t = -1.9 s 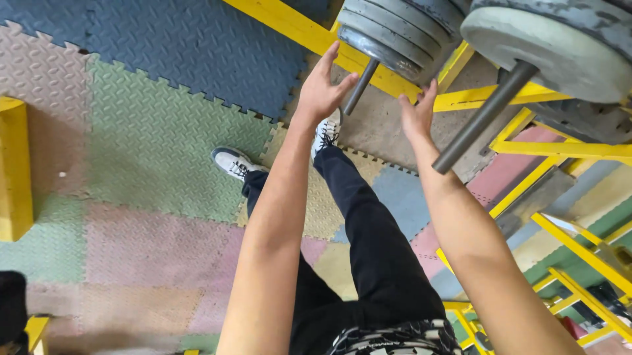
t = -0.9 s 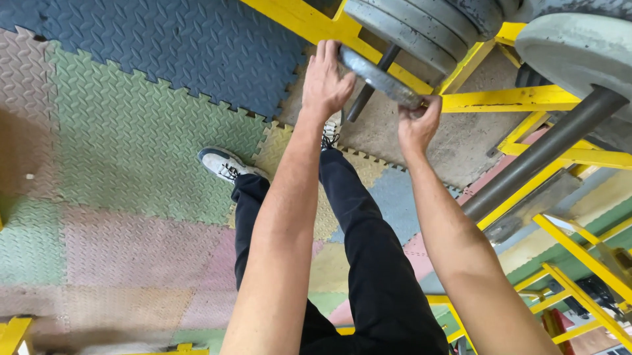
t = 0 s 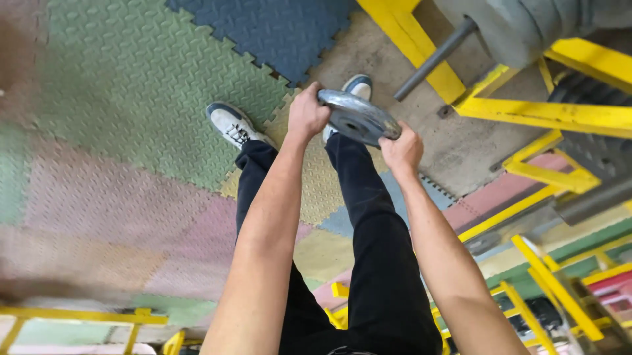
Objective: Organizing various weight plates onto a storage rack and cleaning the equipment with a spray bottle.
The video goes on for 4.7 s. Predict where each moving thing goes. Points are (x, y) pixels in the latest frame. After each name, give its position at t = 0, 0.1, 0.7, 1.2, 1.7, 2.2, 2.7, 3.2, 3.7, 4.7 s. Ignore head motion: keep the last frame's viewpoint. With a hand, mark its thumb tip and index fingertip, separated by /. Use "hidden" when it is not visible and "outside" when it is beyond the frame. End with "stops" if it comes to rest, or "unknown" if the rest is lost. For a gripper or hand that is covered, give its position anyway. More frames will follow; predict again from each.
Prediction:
chrome-rimmed 16 lb weight plate: (358, 117) (333, 115) (255, 62) (253, 55) stops
smooth gray weight plate: (486, 24) (486, 24) (486, 24) (486, 24) (486, 24) (495, 23) (493, 25) (463, 52) (420, 88) (265, 81)
left hand: (326, 104)/(323, 92) (301, 106)/(292, 91) (226, 63)/(215, 63) (227, 66)/(216, 65) (297, 46)/(260, 31) (473, 26)/outside (471, 20)/outside (421, 47)/outside (393, 71)/(386, 51) (242, 94)/(221, 92)
right hand: (384, 136)/(391, 128) (364, 129)/(372, 122) (280, 54)/(288, 40) (273, 49)/(285, 22) (342, 55)/(353, 32) (499, 76)/(546, 61) (498, 56)/(538, 50) (471, 85)/(509, 79) (440, 108)/(451, 101) (289, 79)/(298, 56)

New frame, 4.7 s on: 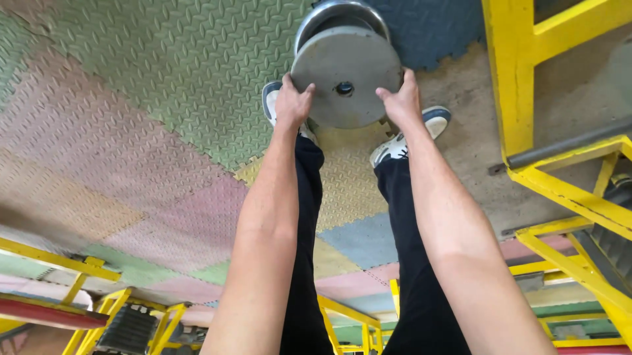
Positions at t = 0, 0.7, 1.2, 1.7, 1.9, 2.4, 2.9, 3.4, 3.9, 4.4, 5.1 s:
smooth gray weight plate: (346, 81) (345, 54) (349, 52) (349, 52) (349, 52) (349, 52) (349, 52) (349, 52) (349, 52) hidden hidden
smooth gray weight plate: outside outside outside outside outside (569, 156) (416, 164) (341, 95) (345, 62) stops
left hand: (313, 86)/(285, 73) (318, 74)/(284, 63) (554, 71)/(535, 12) outside outside outside/(626, 81) (401, 118)/(381, 113) (312, 88)/(283, 81) (316, 74)/(283, 54) (317, 75)/(279, 54) (493, 66)/(455, 10)
right hand: (378, 90)/(398, 68) (379, 61)/(406, 30) (555, 121)/(593, 108) (629, 162)/outside outside (538, 184)/(567, 186) (438, 196)/(456, 190) (376, 102)/(401, 83) (379, 64)/(402, 46) (377, 64)/(398, 49) (564, 116)/(597, 103)

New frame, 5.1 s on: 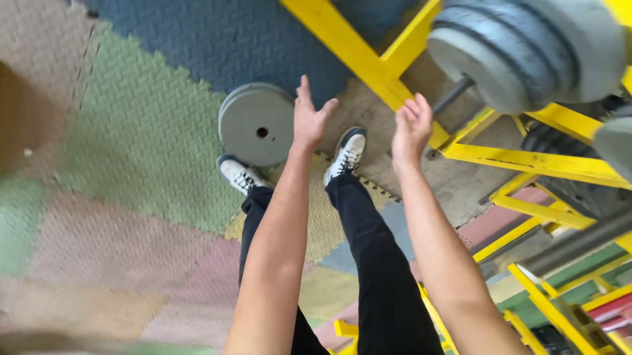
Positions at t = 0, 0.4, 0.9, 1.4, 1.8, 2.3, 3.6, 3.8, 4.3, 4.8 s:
smooth gray weight plate with yellow mark: (474, 74) (459, 80) (463, 74) (411, 133) (381, 159) (294, 157) (256, 133) stops
chipped blue-gray barbell plate: (497, 59) (497, 59) (497, 59) (497, 59) (497, 59) (497, 59) (497, 59) (497, 59) (497, 59) (478, 67)
left hand: (334, 101)/(297, 78) (457, 63)/(434, 22) (456, 74)/(436, 25) (391, 120)/(392, 99) (353, 156)/(345, 142) (267, 168)/(260, 165) (237, 140)/(214, 145) (261, 135)/(233, 125) (388, 105)/(372, 64) (456, 50)/outside
right hand: (398, 112)/(416, 96) (484, 113)/(510, 96) (473, 109)/(501, 101) (440, 150)/(448, 141) (410, 180)/(419, 174) (315, 157)/(323, 132) (282, 136)/(295, 109) (321, 133)/(330, 107) (447, 133)/(481, 119) (487, 108)/(535, 99)

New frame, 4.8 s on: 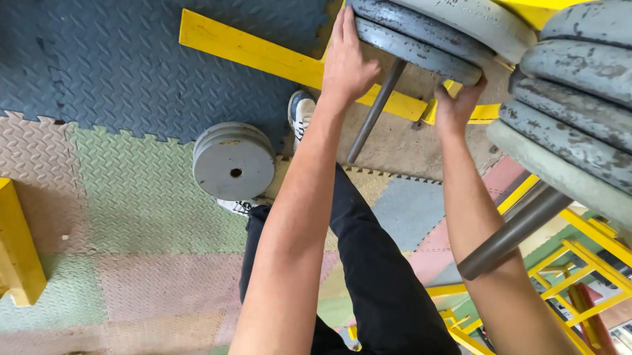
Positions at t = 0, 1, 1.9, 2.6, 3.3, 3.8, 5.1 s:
chipped blue-gray barbell plate: (415, 51) (372, 130) (356, 164) (336, 178) (242, 181) (234, 172) (230, 172)
left hand: (370, 60)/(349, 3) (330, 119)/(325, 105) (310, 162)/(310, 150) (296, 183)/(291, 168) (211, 198)/(193, 201) (201, 184)/(197, 196) (383, 33)/outside
right hand: (438, 88)/(486, 65) (409, 146)/(412, 139) (392, 183)/(394, 176) (373, 196)/(375, 188) (269, 175)/(273, 154) (248, 157)/(253, 141) (428, 59)/(472, 53)

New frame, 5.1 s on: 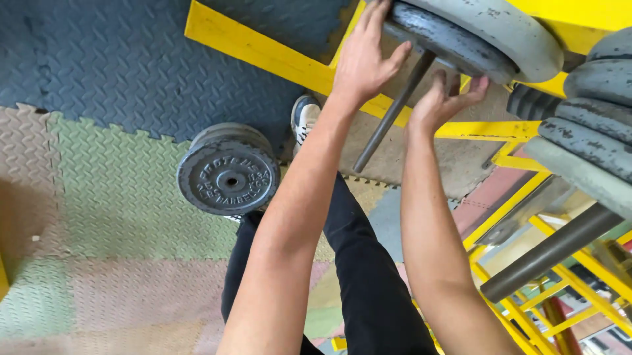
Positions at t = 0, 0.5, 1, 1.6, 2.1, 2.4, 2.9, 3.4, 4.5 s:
dark gray 10 kg barbell plate: (446, 41) (448, 45) (421, 86) (383, 145) (364, 179) (340, 198) (248, 207) (226, 193) (228, 192)
left hand: (409, 44)/outside (406, 35)/outside (367, 77)/(356, 44) (340, 127)/(338, 115) (329, 160)/(326, 151) (295, 189)/(294, 180) (212, 230)/(193, 222) (198, 214)/(194, 217) (205, 227)/(183, 226)
right hand: (444, 73)/(489, 70) (461, 87)/(502, 74) (464, 106)/(483, 107) (416, 154)/(424, 151) (397, 189)/(401, 186) (378, 207)/(379, 204) (294, 197)/(296, 179) (249, 172)/(248, 155) (246, 204)/(240, 194)

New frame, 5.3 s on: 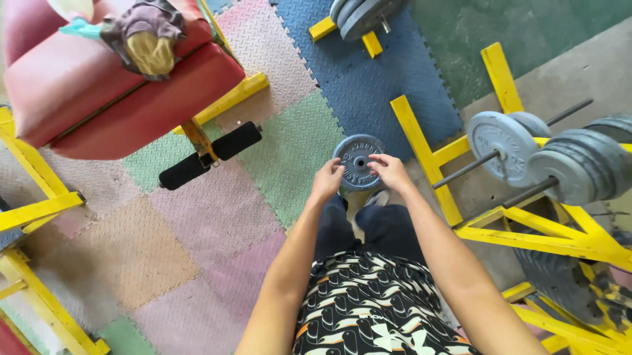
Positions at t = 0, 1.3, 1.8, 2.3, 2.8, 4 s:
white spray bottle with teal nozzle: (75, 12) (75, 12) (75, 12) (75, 12) outside (371, 153)
crumpled gray and tan rag: (145, 37) (145, 37) (145, 37) (146, 25) (148, 35) (387, 176)
left hand: (342, 167)/(337, 158) (286, 175)/(281, 158) (138, 92)/(137, 78) (70, 50)/(48, 4) (83, 28)/(78, 13) (381, 165)/(407, 150)
right hand: (372, 163)/(369, 156) (339, 158)/(334, 149) (173, 69)/(166, 59) (122, 37)/(107, 18) (134, 43)/(121, 16) (396, 164)/(397, 159)

